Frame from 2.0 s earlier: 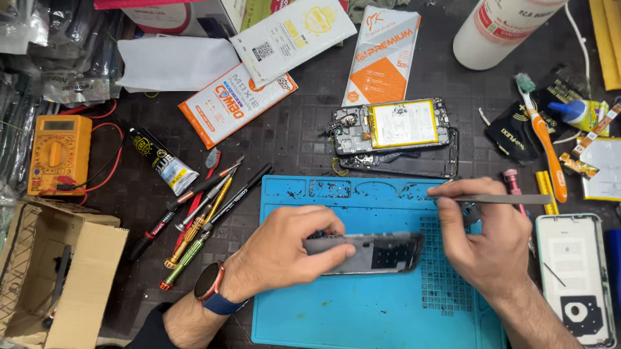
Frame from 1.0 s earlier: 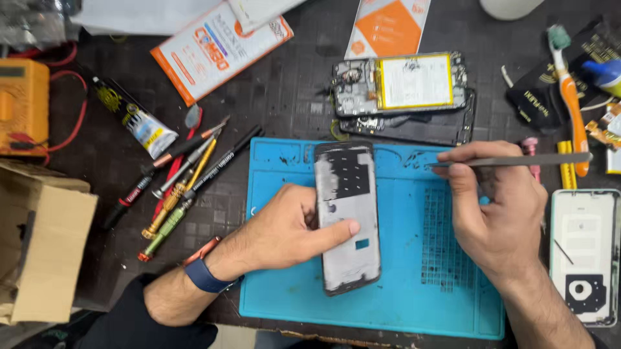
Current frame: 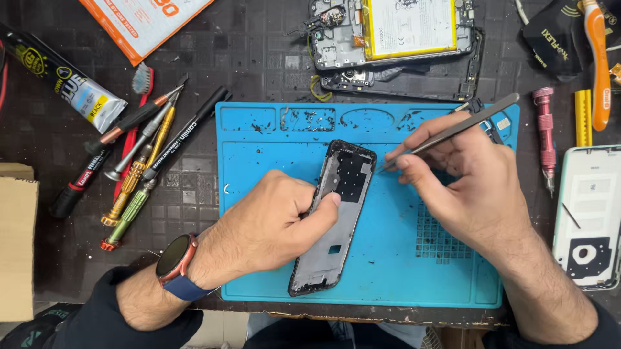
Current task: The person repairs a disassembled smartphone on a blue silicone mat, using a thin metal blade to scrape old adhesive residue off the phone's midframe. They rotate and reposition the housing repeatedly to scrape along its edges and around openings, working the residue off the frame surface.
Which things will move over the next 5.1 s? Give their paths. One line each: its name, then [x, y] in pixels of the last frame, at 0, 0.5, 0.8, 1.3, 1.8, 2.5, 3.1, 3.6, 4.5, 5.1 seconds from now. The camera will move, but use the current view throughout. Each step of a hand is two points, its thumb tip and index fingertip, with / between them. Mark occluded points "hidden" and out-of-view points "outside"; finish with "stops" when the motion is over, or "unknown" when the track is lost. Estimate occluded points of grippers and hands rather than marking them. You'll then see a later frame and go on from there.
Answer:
black and silver phone midframe: [333, 218] [335, 217] [334, 217] [333, 199] stops
thin metal scraping tweezers: [450, 132] [453, 132] [430, 153] [435, 153] [438, 154] [434, 165] [436, 162] [433, 164] [437, 162] [432, 164]
left hand: [337, 201]/[295, 226] [338, 202]/[297, 227] [339, 201]/[300, 227] [332, 183]/[294, 219] stops
right hand: [406, 159]/[418, 140] [407, 157]/[419, 139] [389, 187]/[400, 172] [391, 187]/[402, 168] [390, 186]/[403, 167] [387, 200]/[400, 181] [388, 195]/[402, 178] [386, 198]/[401, 178] [386, 194]/[403, 177] [382, 200]/[398, 183]

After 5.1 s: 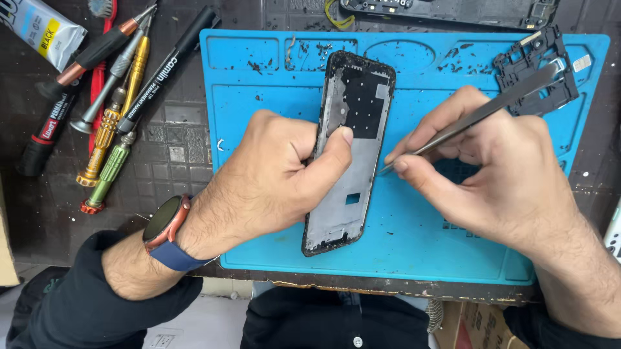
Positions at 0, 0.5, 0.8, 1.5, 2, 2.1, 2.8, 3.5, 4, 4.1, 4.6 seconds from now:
thin metal scraping tweezers: [471, 119] [441, 301] [406, 310] [406, 319] [401, 317] [402, 309] [401, 314] [415, 320] [417, 295] stops
right hand: [404, 162]/[426, 141] [382, 245]/[419, 250] [373, 259]/[401, 276] [374, 265]/[401, 285] [372, 262]/[396, 281] [372, 255]/[398, 275] [372, 254]/[395, 273] [381, 266]/[410, 284] [381, 244]/[414, 264] [383, 245]/[415, 264] [381, 240]/[412, 262]

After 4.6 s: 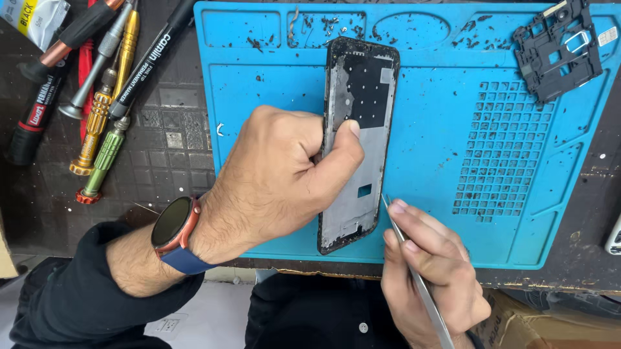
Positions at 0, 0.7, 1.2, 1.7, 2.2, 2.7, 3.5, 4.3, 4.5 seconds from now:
thin metal scraping tweezers: [418, 277] [416, 281] [427, 271] [422, 269] [425, 268] [426, 261] [428, 253] [439, 253] [438, 254]
right hand: [384, 224]/[415, 247] [382, 223]/[411, 245] [390, 220]/[423, 239] [387, 213]/[419, 235] [388, 213]/[421, 234] [389, 205]/[419, 226] [392, 198]/[423, 217] [395, 197]/[430, 217] [395, 198]/[431, 217]

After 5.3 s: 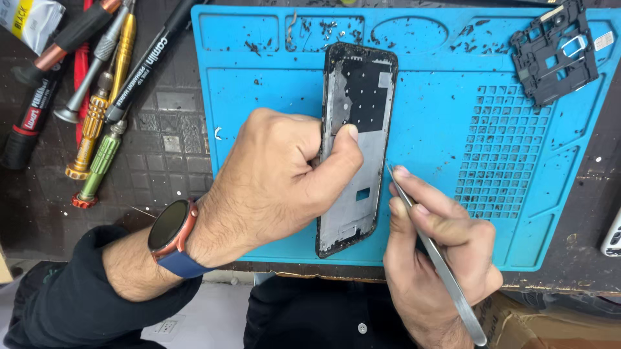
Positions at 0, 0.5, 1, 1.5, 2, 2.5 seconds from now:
thin metal scraping tweezers: [436, 255] [424, 248] [440, 252] [441, 247] [497, 243] [490, 225]
right hand: [394, 197]/[429, 217] [389, 193]/[421, 216] [396, 195]/[431, 216] [394, 189]/[431, 208] [414, 202]/[443, 197] [410, 190]/[433, 188]

